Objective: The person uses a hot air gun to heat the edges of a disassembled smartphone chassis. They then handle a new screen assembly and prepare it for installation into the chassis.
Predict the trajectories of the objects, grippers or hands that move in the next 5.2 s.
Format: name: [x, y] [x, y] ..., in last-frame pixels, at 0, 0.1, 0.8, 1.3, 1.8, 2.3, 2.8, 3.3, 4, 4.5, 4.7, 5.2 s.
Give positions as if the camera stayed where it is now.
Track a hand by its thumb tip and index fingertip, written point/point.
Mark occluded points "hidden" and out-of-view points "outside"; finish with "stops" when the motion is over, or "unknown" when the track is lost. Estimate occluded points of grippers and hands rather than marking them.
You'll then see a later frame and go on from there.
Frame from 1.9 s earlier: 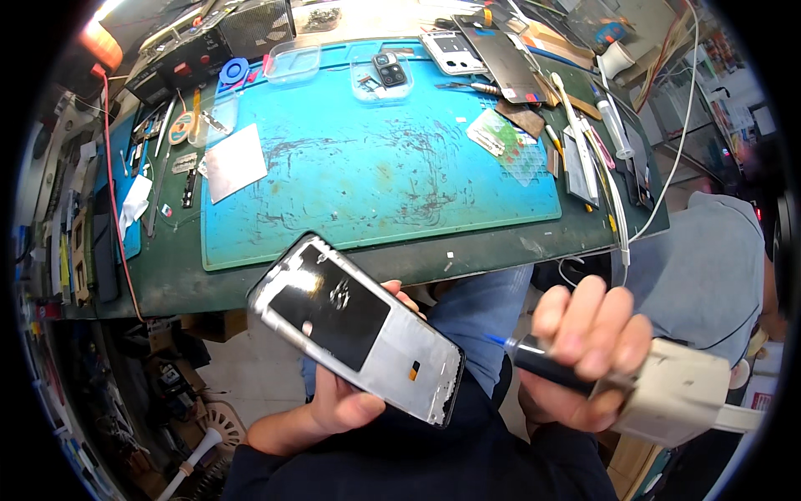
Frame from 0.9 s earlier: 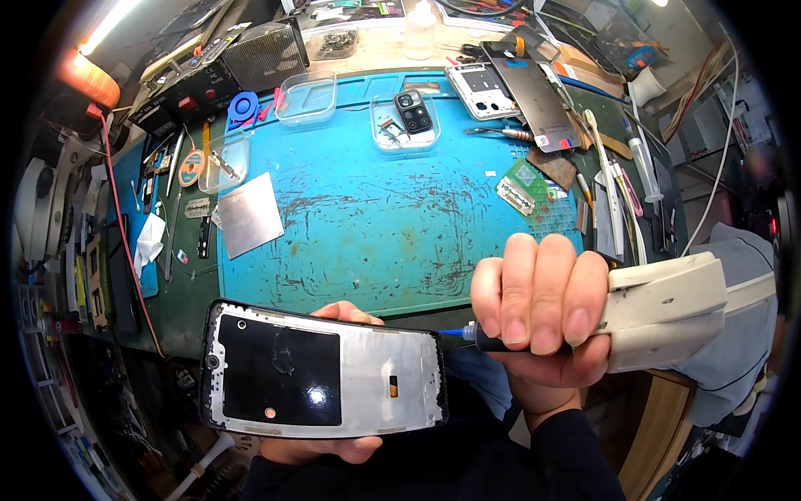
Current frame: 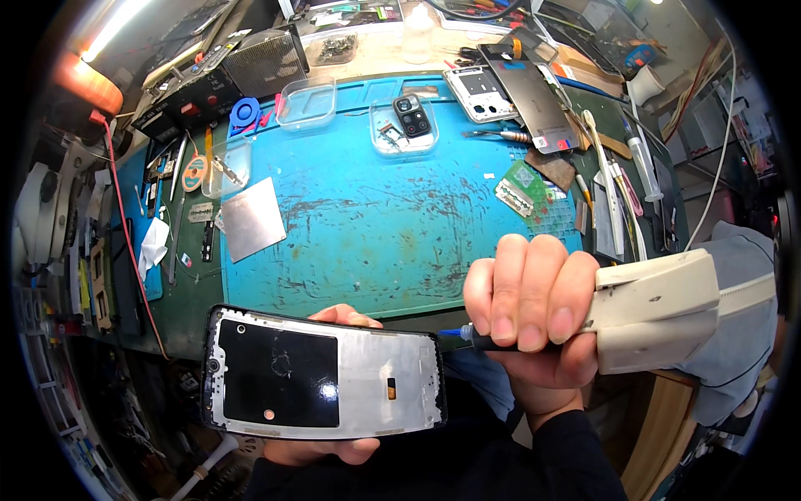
disassembled smartphone chassis: [323, 374] [321, 376] [316, 360] [318, 370] [324, 373] [288, 338] [293, 316] [301, 313] [300, 317] [300, 307] stops
beige glue gun with blue nozzle: [618, 318] [617, 323] [642, 318] [699, 387] [685, 400] [692, 353] [691, 339] [672, 294] [683, 328] [657, 280] stops
left hand: [384, 456]/[342, 317] [375, 456]/[331, 311] [339, 444]/[331, 287] [337, 447]/[322, 299] [341, 453]/[334, 299] [294, 430]/[305, 256] [305, 410]/[320, 233] [313, 405]/[326, 236] [320, 404]/[325, 246] [318, 400]/[330, 237] stops
right hand: [597, 366]/[562, 328] [570, 367]/[557, 300] [638, 358]/[586, 322] [628, 458]/[693, 376] [649, 442]/[664, 408] [675, 382]/[676, 333] [680, 365]/[676, 305] [661, 320]/[623, 290] [644, 388]/[649, 285] [648, 306]/[604, 285] [644, 302]/[600, 288] [640, 309]/[594, 294]

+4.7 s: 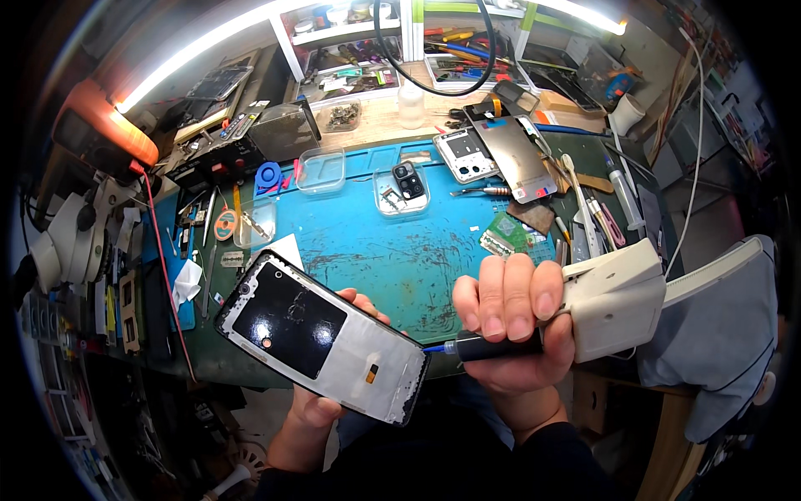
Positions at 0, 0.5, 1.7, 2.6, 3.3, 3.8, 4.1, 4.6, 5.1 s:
disassembled smartphone chassis: [323, 338] [323, 340] [331, 343] [337, 351] [337, 351] [350, 374] [357, 375] stops
beige glue gun with blue nozzle: [589, 307] [587, 309] [590, 298] [576, 298] [594, 292] [617, 284] [626, 291] [627, 290] [618, 294]
left hand: [333, 407]/[345, 285] [336, 408]/[347, 285] [332, 412]/[362, 292] [335, 432]/[373, 303] [334, 422]/[379, 306] [316, 431]/[404, 345] [326, 443]/[414, 356] stops
right hand: [578, 327]/[546, 318] [573, 332]/[540, 323] [581, 327]/[535, 285] [554, 328]/[511, 314] [583, 325]/[535, 281] [594, 297]/[548, 259] [597, 303]/[548, 271] [598, 297]/[544, 276] [577, 306]/[532, 281]

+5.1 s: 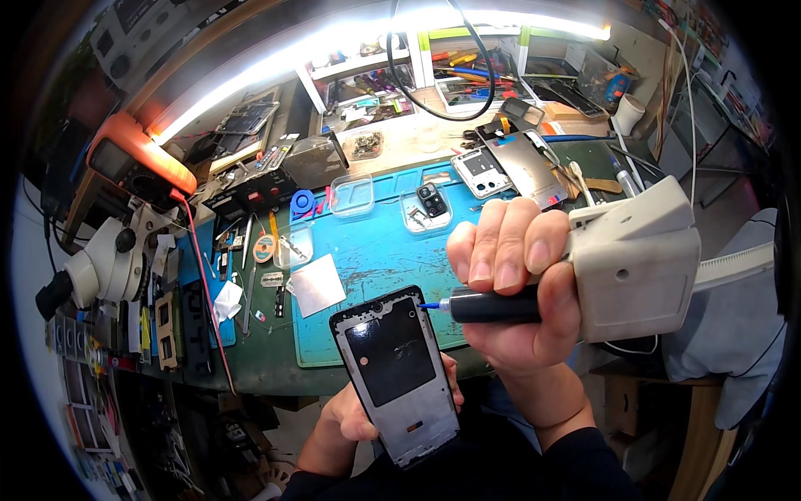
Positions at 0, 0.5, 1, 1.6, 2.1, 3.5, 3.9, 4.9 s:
disassembled smartphone chassis: [396, 376] [395, 373] [416, 379] [420, 383] [421, 383] [409, 368] [410, 367] [389, 342]
beige glue gun with blue nozzle: [603, 268] [597, 269] [623, 266] [592, 268] hidden [526, 343] [535, 340] [597, 341]
left hand: [364, 439]/[448, 359] [365, 436]/[444, 354] [367, 419]/[457, 362] [372, 427]/[457, 363] [371, 430]/[458, 365] [365, 400]/[438, 346] [369, 400]/[436, 346] [357, 379]/[419, 317]
right hand: [569, 280]/[533, 267] [559, 288]/[524, 267] [594, 307]/[524, 243] [520, 317]/[486, 273] unknown

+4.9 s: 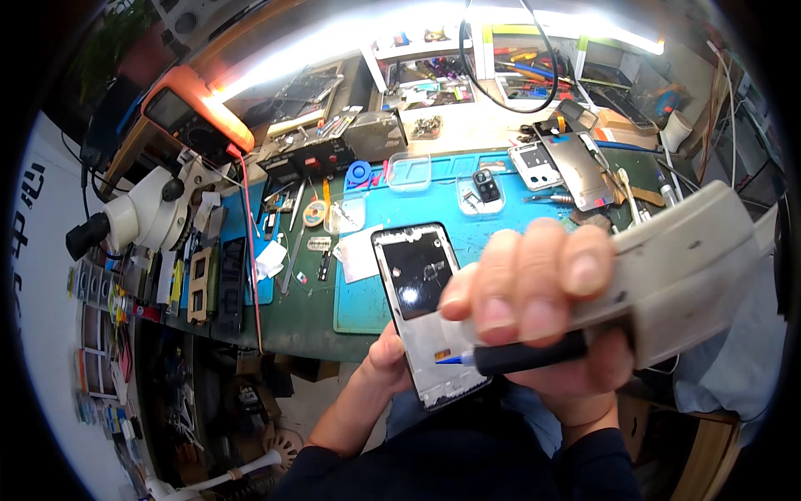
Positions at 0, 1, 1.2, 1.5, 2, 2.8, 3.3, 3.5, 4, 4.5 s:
disassembled smartphone chassis: [429, 316] [407, 307] [408, 306] [408, 307] [408, 307] [434, 307] [455, 294] [459, 291] [453, 300] [453, 300]
beige glue gun with blue nozzle: [638, 294] [596, 392] [593, 393] [586, 392] [583, 393] [697, 408] [698, 404] [698, 402] [714, 377] [578, 373]
left hand: [395, 346]/[460, 297] [392, 352]/[441, 264] [392, 353]/[442, 265] unknown
right hand: [621, 374]/[564, 288] [550, 438]/[532, 411] [544, 438]/[528, 410] [532, 438]/[524, 409] [527, 440]/[516, 410] [686, 401]/[718, 360] [675, 399]/[700, 358] [678, 399]/[702, 361] [680, 391]/[694, 335] [636, 346]/[636, 303]

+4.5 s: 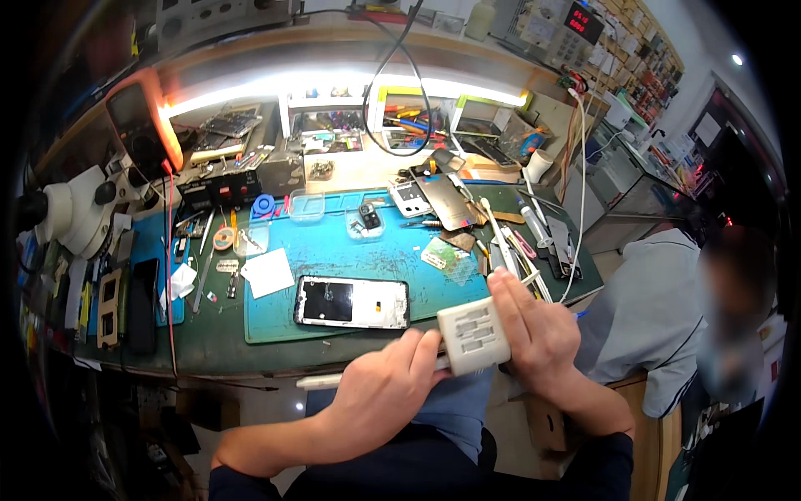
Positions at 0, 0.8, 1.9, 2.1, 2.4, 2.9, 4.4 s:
beige glue gun with blue nozzle: [469, 337] [510, 169] [499, 175] stops
replacement screen assembly: [447, 200] [447, 200] [460, 192] [469, 230] [422, 345] [414, 354] [464, 292]
left hand: [441, 373]/[434, 336] [287, 311]/[265, 275] [273, 314]/[243, 277] [273, 339]/[251, 299] [387, 353]/[395, 318] [375, 365]/[385, 336] [156, 316]/[136, 286]
right hand: [515, 311]/[503, 274] [519, 185]/[530, 172] [470, 190]/[468, 188] [486, 233]/[479, 221] [455, 361]/[442, 340] [447, 364]/[439, 324] [471, 292]/[465, 274]

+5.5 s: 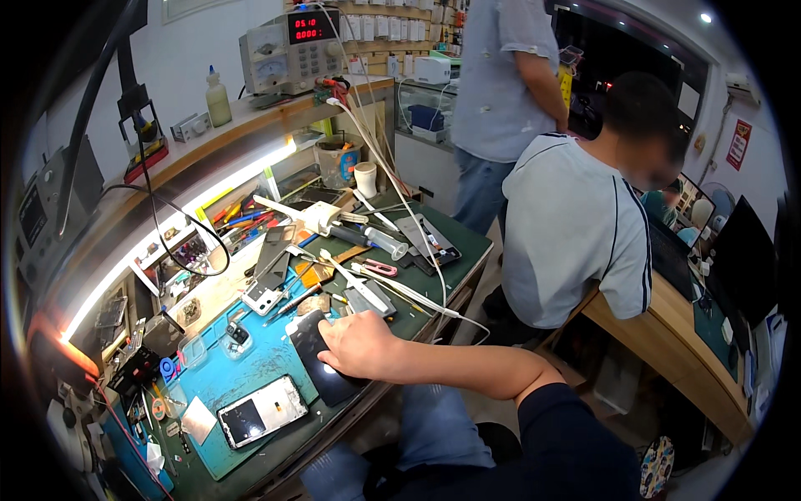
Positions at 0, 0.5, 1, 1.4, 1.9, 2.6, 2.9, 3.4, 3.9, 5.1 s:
replacement screen assembly: [322, 359] [310, 368] [289, 373] [289, 373] [289, 373] [289, 373] [289, 373] [289, 373] [289, 373] hidden
black working smartphone: hidden [190, 467] [227, 431] [229, 428] [245, 429] [294, 435] [294, 436] [294, 438] [292, 438] [278, 353]
left hand: outside outside/[203, 472] [272, 475]/[237, 435] [262, 469]/[237, 432] [241, 469]/[254, 431] [272, 472]/[306, 434] [274, 475]/[304, 434] [268, 473]/[302, 434] [265, 473]/[300, 434] [220, 361]/[293, 340]
right hand: [324, 357]/[334, 332] [340, 374]/[331, 340] outside outside outside/[318, 470] [287, 459]/[256, 406] [303, 448]/[277, 390] [319, 436]/[298, 385] [330, 455]/[303, 407] [359, 388]/[330, 329]

